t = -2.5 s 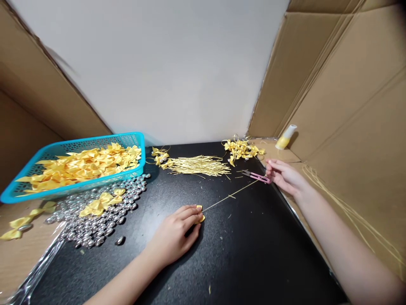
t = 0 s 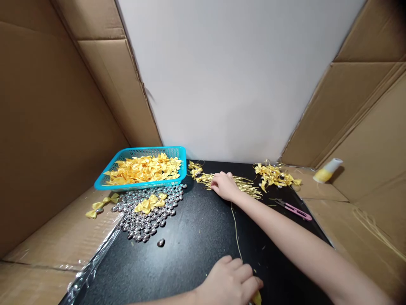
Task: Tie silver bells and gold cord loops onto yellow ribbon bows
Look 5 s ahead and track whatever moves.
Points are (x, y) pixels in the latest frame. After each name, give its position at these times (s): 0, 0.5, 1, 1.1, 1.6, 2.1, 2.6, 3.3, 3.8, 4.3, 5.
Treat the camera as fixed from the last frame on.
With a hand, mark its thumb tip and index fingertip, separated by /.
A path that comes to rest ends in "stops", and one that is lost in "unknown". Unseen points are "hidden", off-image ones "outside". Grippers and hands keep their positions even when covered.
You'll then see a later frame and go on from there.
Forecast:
yellow ribbon bow with silver bell: (256, 297) hidden hidden hidden outside stops
short gold cord: hidden hidden (221, 165) (228, 157) (269, 171) (256, 182) (250, 184) (237, 175) (243, 185) (235, 175) (231, 182)
left hand: (266, 303)/(258, 283) (260, 289)/(254, 280) (257, 279)/(249, 266) (261, 282)/(251, 253) (239, 155)/(238, 152) (245, 199)/(237, 194) (243, 208)/(241, 198) (232, 186)/(224, 181) (235, 184)/(235, 186) (221, 179)/(214, 195) (230, 186)/(225, 181)

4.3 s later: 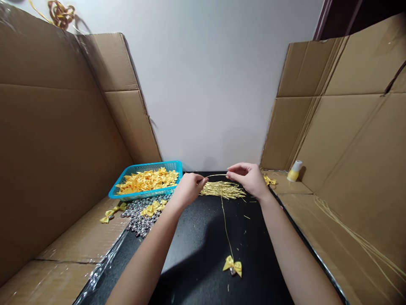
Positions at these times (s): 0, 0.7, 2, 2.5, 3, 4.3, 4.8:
yellow ribbon bow with silver bell: (233, 266) (233, 266) (233, 266) (233, 266) (233, 266) (235, 260) (228, 253)
short gold cord: (216, 175) (218, 183) (216, 179) (216, 179) (216, 180) (246, 242) (246, 281)
left hand: (208, 179)/(204, 192) (216, 186)/(213, 183) (214, 178)/(212, 176) unknown
right hand: (225, 174)/(227, 171) (217, 195)/(220, 193) unknown

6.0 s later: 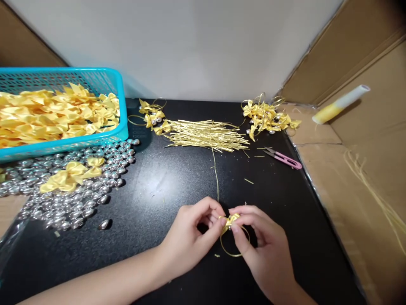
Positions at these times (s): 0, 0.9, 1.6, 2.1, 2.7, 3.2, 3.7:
yellow ribbon bow with silver bell: (229, 221) (229, 223) (228, 220) (227, 214) (225, 225) (212, 194) (205, 182)
short gold cord: (235, 240) (235, 238) (232, 237) (228, 230) (222, 237) (211, 210) (200, 194)
long yellow thread with needle: (216, 179) (216, 179) (216, 179) (216, 179) (218, 183) (246, 236) (254, 206)
left hand: (225, 220)/(224, 223) (229, 221)/(226, 221) (230, 225)/(222, 218) (229, 221)/(214, 215) (225, 233)/(214, 234) (212, 202)/(195, 199) (204, 188)/(187, 187)
right hand: (235, 225)/(232, 231) (236, 225)/(233, 232) (235, 226)/(232, 230) (237, 232)/(227, 229) (240, 228)/(232, 232) (271, 279)/(285, 304) (305, 244)/(301, 239)

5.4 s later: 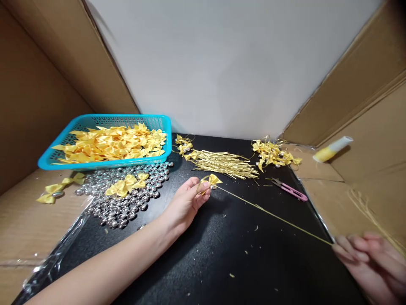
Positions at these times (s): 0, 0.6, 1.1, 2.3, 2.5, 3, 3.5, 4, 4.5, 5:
yellow ribbon bow with silver bell: (210, 182) (219, 200) (229, 220) (232, 224) (229, 209) (232, 212) (233, 212) (234, 213) (235, 215) (235, 217)
short gold cord: (203, 188) (206, 206) (205, 239) (229, 233) (221, 213) (222, 217) (225, 222) (225, 223) (224, 224) (224, 230)
long yellow thread with needle: (273, 215) (264, 213) (245, 211) (276, 205) (250, 223) (244, 222) stops
left hand: (214, 185)/(198, 184) (222, 201)/(208, 190) (233, 215)/(205, 201) (239, 225)/(219, 215) (235, 207)/(215, 204) (237, 210)/(216, 207) (237, 210)/(216, 210) (237, 209)/(221, 207) (240, 216)/(233, 214) (241, 217)/(229, 216)
right hand: (347, 237)/(358, 240) (292, 209)/(291, 206) (248, 200)/(240, 201) (358, 151)/(368, 162) (268, 224)/(266, 229) (250, 226)/(244, 230) stops

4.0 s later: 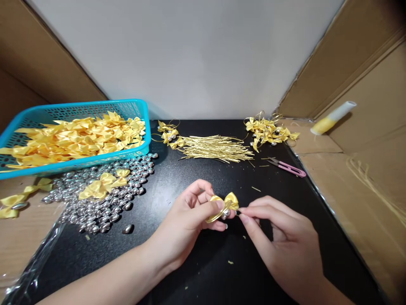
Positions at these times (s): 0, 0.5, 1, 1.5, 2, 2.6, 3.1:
yellow ribbon bow with silver bell: (226, 203) (227, 206) (227, 208) (229, 211) (230, 213) (228, 211) (225, 204)
short gold cord: (216, 216) (214, 218) (214, 225) (213, 221) (217, 219) (212, 224) (214, 215)
long yellow thread with needle: (238, 211) (237, 214) (238, 214) (239, 214) (239, 216) (239, 215) (244, 221)
left hand: (228, 199)/(211, 199) (233, 207)/(225, 205) (234, 207)/(221, 208) (233, 207)/(220, 210) (236, 212)/(228, 212) (236, 213)/(228, 206) (232, 204)/(224, 200)
right hand: (247, 214)/(240, 221) (244, 213)/(238, 222) (244, 214)/(239, 222) (245, 214)/(241, 222) (243, 216)/(240, 224) (238, 214)/(240, 221) (242, 216)/(236, 216)

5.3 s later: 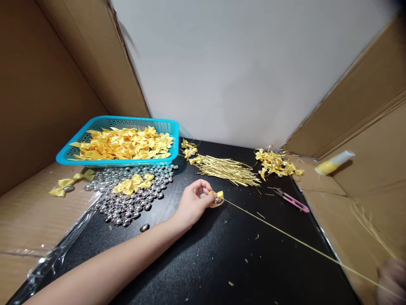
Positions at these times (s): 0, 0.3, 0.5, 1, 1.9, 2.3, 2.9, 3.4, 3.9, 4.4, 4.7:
yellow ribbon bow with silver bell: (216, 197) (221, 201) (230, 210) (237, 223) (219, 195) (211, 186) (217, 195) (232, 216) (235, 216) (237, 220) (237, 219)
short gold cord: (214, 202) (216, 208) (223, 213) (229, 234) (211, 193) (202, 187) (210, 194) (225, 215) (227, 217) (226, 207) (227, 206)
long yellow thread with needle: hidden (277, 242) (255, 229) (252, 225) (248, 218) (257, 211) (253, 210) (245, 212) stops
left hand: (222, 196)/(211, 192) (226, 198)/(219, 195) (235, 207)/(227, 203) (246, 224)/(241, 220) (223, 191)/(219, 193) (216, 184)/(211, 186) (221, 190)/(217, 190) (236, 211)/(231, 213) (237, 212)/(232, 214) (238, 221)/(233, 218) (236, 221)/(230, 222)

